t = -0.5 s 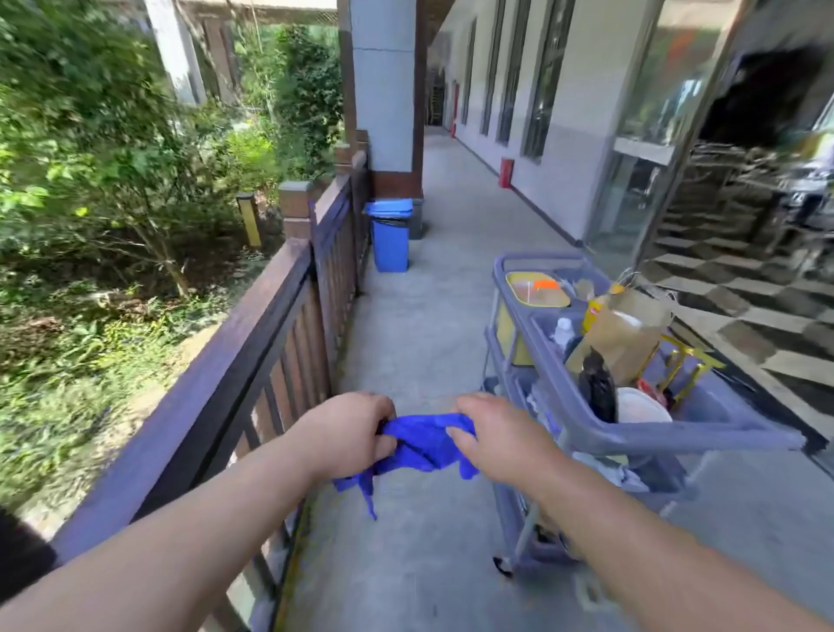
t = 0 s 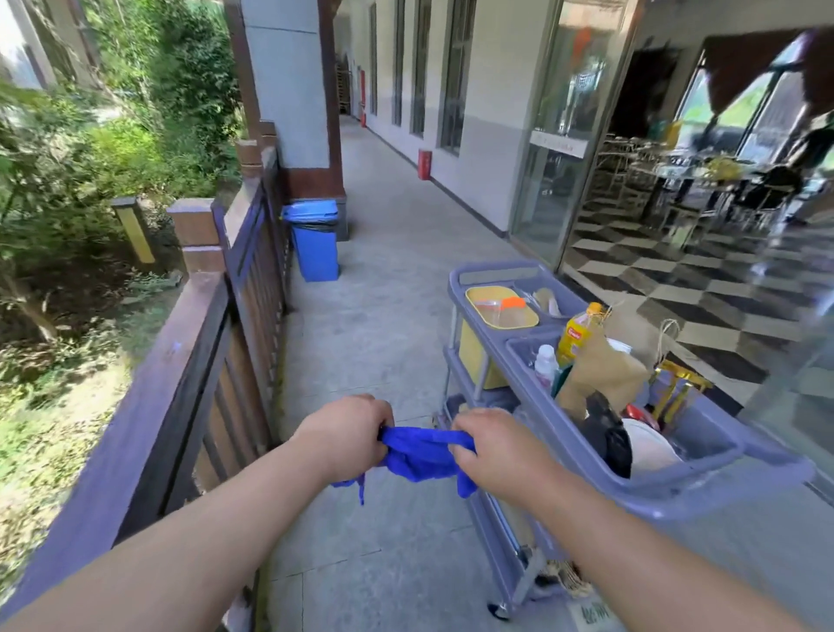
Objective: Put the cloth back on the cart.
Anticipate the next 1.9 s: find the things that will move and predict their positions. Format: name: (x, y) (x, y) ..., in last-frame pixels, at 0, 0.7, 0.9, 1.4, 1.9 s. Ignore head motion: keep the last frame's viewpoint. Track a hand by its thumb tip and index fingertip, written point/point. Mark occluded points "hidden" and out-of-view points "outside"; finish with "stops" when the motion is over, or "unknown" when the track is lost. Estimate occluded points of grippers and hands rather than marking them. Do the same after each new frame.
blue cloth: (421, 453) (440, 322) (452, 302) (489, 289) (512, 310)
left hand: (383, 446)/(386, 434) (420, 312)/(425, 309) (436, 293)/(439, 291) (479, 283)/(478, 278) (503, 308)/(508, 309)
right hand: (459, 443)/(467, 449) (463, 319)/(466, 326) (473, 300)/(474, 304) (505, 292)/(502, 292) (519, 314)/(520, 320)

